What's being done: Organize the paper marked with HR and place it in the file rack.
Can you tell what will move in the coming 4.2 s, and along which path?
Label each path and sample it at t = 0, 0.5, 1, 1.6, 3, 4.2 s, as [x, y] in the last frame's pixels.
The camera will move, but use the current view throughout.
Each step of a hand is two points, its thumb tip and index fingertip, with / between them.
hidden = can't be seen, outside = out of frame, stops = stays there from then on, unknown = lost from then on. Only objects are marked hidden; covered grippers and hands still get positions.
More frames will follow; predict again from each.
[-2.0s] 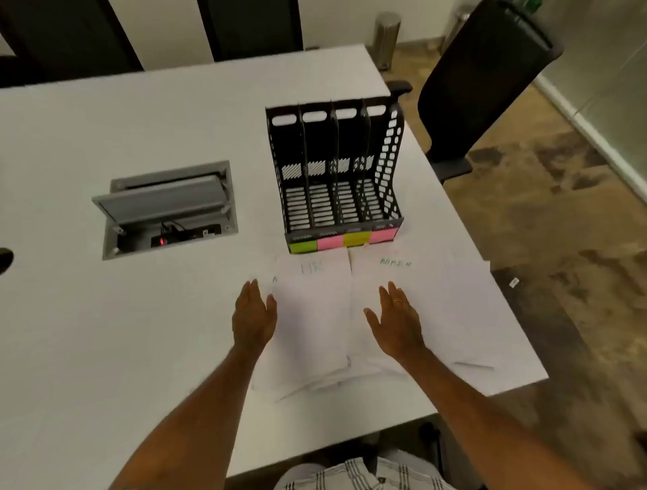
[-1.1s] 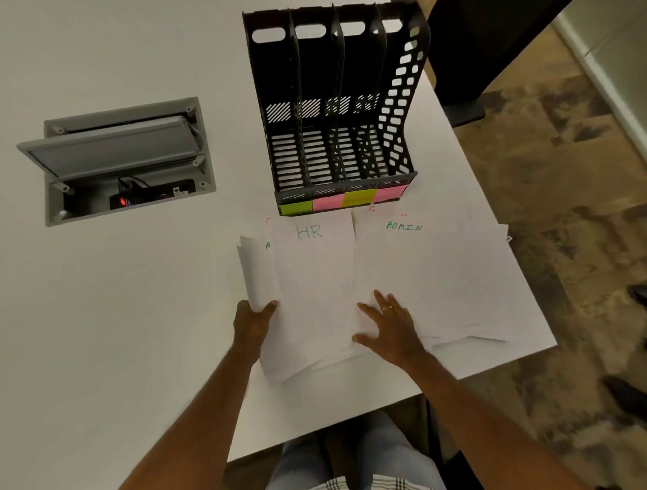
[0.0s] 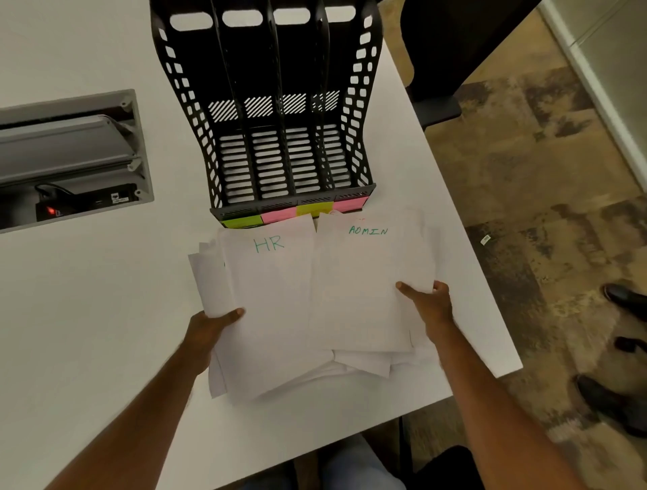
stack of labeled white papers: [313, 303] [306, 313] [316, 306] [285, 313] [278, 324] [276, 322]
left hand: [242, 311]/[235, 307] [243, 319]/[236, 315] [241, 327]/[238, 322] [209, 298]/[223, 305] [236, 321]/[234, 324] [245, 317]/[237, 317]
right hand: [398, 283]/[423, 284] [417, 273]/[424, 274] [373, 293]/[380, 264] [353, 320]/[353, 292] [403, 267]/[394, 261] [320, 294]/[338, 279]

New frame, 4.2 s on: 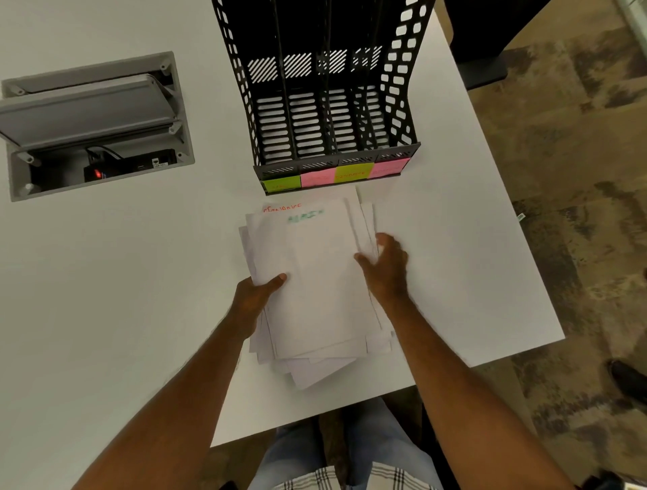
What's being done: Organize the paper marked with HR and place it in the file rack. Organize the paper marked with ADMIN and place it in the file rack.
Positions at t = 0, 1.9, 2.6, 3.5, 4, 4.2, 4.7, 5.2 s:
stack of labeled white papers: [313, 283] [338, 246] [335, 250] [319, 311] [320, 306] [323, 304] [320, 299] [313, 297]
white sheet marked ADMIN: hidden hidden [337, 257] [352, 301] [435, 267] [437, 265] [451, 266] [451, 266]
left hand: [286, 275]/[278, 275] [301, 264]/[282, 238] [299, 276]/[292, 272] [291, 334]/[285, 329] [281, 330]/[276, 325] [285, 329]/[281, 324] stops
right hand: [359, 256]/[377, 242] [371, 268]/[385, 261] [372, 271]/[382, 263] [396, 308]/[391, 309] [457, 286]/[490, 264] [409, 300]/[425, 270] [371, 300]/[381, 279] [358, 300]/[368, 290]

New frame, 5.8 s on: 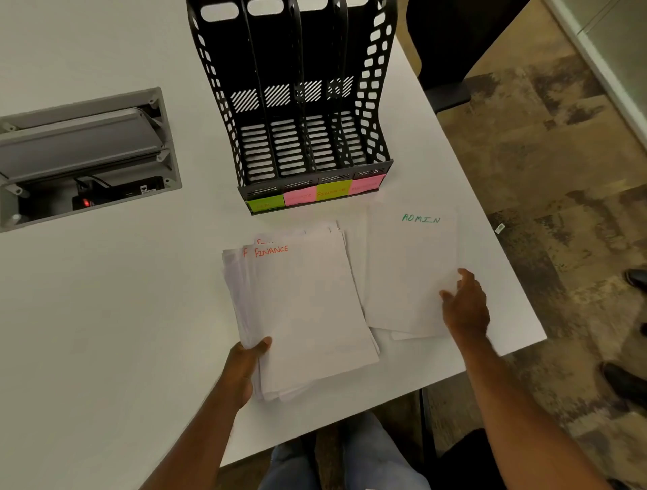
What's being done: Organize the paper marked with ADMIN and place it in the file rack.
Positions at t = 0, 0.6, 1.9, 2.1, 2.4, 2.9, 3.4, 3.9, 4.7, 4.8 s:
stack of labeled white papers: [301, 311] [303, 310] [279, 316] [252, 319] [214, 329] [223, 318] [231, 313] [271, 298] [303, 291] [299, 293]
white sheet marked ADMIN: [412, 271] [439, 270] [448, 263] [448, 263] [448, 263] [448, 263] [448, 263] [448, 263] hidden hidden
white sheet marked FINANCE: [309, 311] [311, 310] [332, 287] [338, 287] [335, 293] [327, 289] [327, 289] hidden hidden hidden
white sheet marked ADMIN: hidden hidden [273, 317] [261, 317] [224, 327] [238, 317] [244, 314] [382, 261] [445, 261] [445, 261]
white sheet marked FINANCE: hidden hidden hidden hidden hidden hidden hidden [271, 302] [308, 290] [303, 292]
left hand: [268, 339]/[265, 337] [269, 337]/[264, 334] [255, 344]/[253, 340] [227, 352]/[229, 345] [174, 365]/[181, 358] [187, 352]/[193, 343] [202, 348]/[206, 341] [246, 334]/[246, 324] [273, 324]/[274, 316] [271, 325]/[272, 317]
right hand: [446, 293]/[461, 275] [425, 301]/[447, 270] [375, 286]/[376, 284] [376, 290]/[381, 280] [367, 303]/[382, 281] [272, 316]/[276, 309] [283, 324]/[293, 329] [429, 280]/[436, 274] [407, 272]/[404, 263] [377, 281]/[373, 273]

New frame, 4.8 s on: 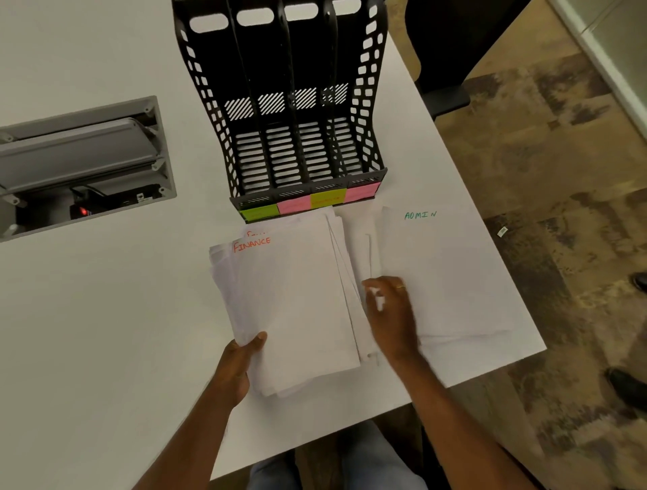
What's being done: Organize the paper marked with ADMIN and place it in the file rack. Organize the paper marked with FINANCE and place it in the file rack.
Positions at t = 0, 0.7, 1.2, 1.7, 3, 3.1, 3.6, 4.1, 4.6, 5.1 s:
stack of labeled white papers: [293, 303] [222, 330] [204, 341] [202, 337] [135, 353] [130, 355] [153, 339] [153, 343] [154, 347] [126, 355]
white sheet marked FINANCE: [295, 304] [293, 303] [329, 303] [320, 305] stops
white sheet marked SPORTS: hidden [224, 333] [210, 343] [208, 339] [175, 333] [165, 341] [247, 297] [228, 320] [218, 306] hidden
white sheet marked SPORTS: hidden hidden hidden hidden [147, 354] [131, 367] [171, 343] [166, 350] [161, 357] [195, 319]
white sheet marked FINANCE: hidden hidden hidden hidden hidden hidden [161, 316] [166, 320] [171, 324] [150, 342]
left hand: [264, 336]/[265, 328] [208, 361]/[215, 352] [164, 381]/[172, 373] [164, 379]/[173, 370] [132, 384]/[142, 375] [131, 384]/[143, 378] [142, 389]/[149, 381] unknown
right hand: [370, 292]/[366, 284] [343, 306]/[343, 309] [364, 317]/[375, 306] [247, 339]/[259, 322] [219, 333]/[236, 354] [216, 333]/[221, 345] [288, 307]/[290, 321] [252, 337]/[267, 328] [184, 353]/[215, 341] [245, 316]/[250, 317]

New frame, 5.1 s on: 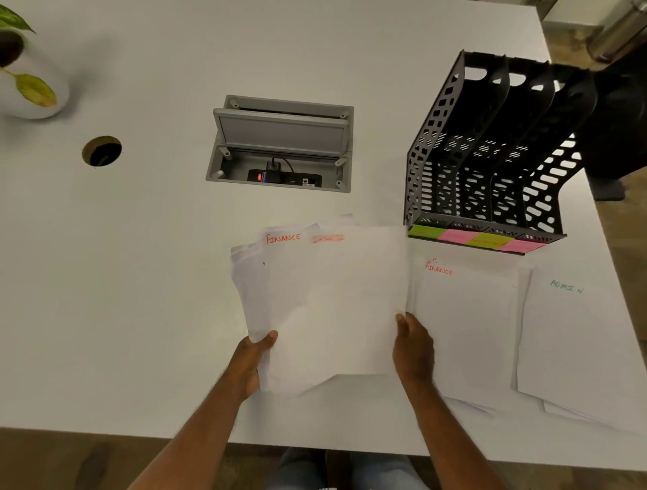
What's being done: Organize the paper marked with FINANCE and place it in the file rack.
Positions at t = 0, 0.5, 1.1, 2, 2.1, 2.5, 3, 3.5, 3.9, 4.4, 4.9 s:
stack of labeled white papers: [288, 308] [283, 289] [336, 299] [355, 299] [354, 298] [347, 299] [351, 298] [350, 298] [322, 298] [246, 273] [236, 269]
white sheet marked SPORTS: [356, 301] [382, 305] hidden hidden hidden hidden hidden hidden hidden hidden [299, 295]
white sheet marked FINANCE: [295, 305] [289, 286] [345, 297] [367, 296] [368, 295] [383, 294] [458, 325] [462, 328] stops
white sheet marked HR: hidden hidden hidden hidden hidden hidden [355, 298] [354, 298] [331, 296] [355, 272] [306, 281]
left hand: [275, 334]/[277, 328] [258, 328]/[261, 321] [303, 328]/[304, 322] [326, 322]/[324, 320] [326, 323]/[324, 320] [325, 325]/[326, 322] [320, 321]/[319, 317] [320, 322]/[320, 317] [294, 323]/[296, 319] [215, 306]/[226, 303] [199, 302]/[209, 297]
right hand: [408, 316]/[403, 318] [403, 329]/[410, 320] [387, 303]/[400, 299] [435, 309]/[430, 298] [431, 309]/[427, 300] [431, 306]/[436, 314] [493, 343]/[505, 342] [428, 298]/[427, 290] [386, 300]/[390, 305] [365, 300]/[369, 300] [296, 321]/[312, 309]

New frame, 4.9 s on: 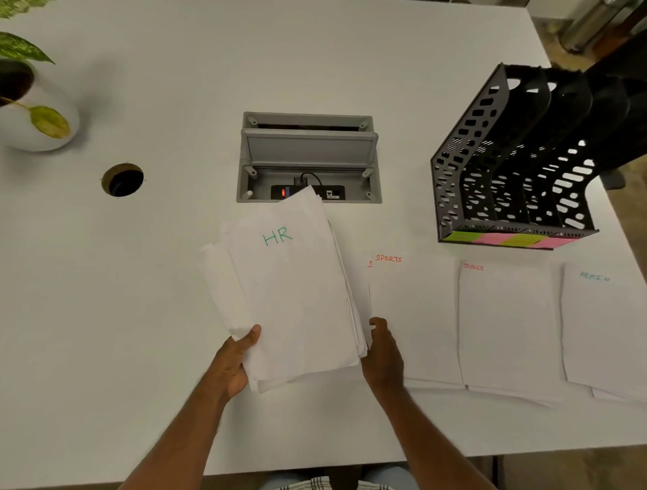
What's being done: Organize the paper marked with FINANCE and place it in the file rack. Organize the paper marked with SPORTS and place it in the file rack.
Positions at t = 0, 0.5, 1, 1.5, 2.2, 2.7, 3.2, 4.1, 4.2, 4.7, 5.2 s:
stack of labeled white papers: [290, 293] [305, 301] [306, 308] [297, 305] [287, 305] [265, 296] [278, 305] [286, 307] [285, 307] [259, 313] [246, 295]
white sheet marked HR: [295, 295] [313, 302] [316, 308] [317, 304] [313, 306] [381, 290] [350, 314] hidden hidden hidden hidden
white sheet marked HR: hidden hidden hidden hidden hidden [272, 293] [285, 304] [296, 304] [297, 303] [308, 285] [338, 322]
left hand: [261, 331]/[266, 324] [270, 334]/[274, 328] [273, 339]/[276, 332] [267, 340]/[270, 332] [262, 337]/[267, 330] [251, 338]/[261, 332] [249, 340]/[254, 334] [256, 341]/[262, 335] [256, 341]/[262, 334] [253, 338]/[259, 331] [239, 335]/[250, 329]
right hand: [357, 339]/[371, 325] [388, 326]/[392, 315] [359, 309]/[369, 308] [372, 299]/[373, 304] [364, 304]/[362, 300] [410, 299]/[404, 304] [368, 310]/[374, 298] [353, 290]/[349, 290] [351, 286]/[348, 279] [363, 273]/[364, 268] [363, 312]/[368, 314]

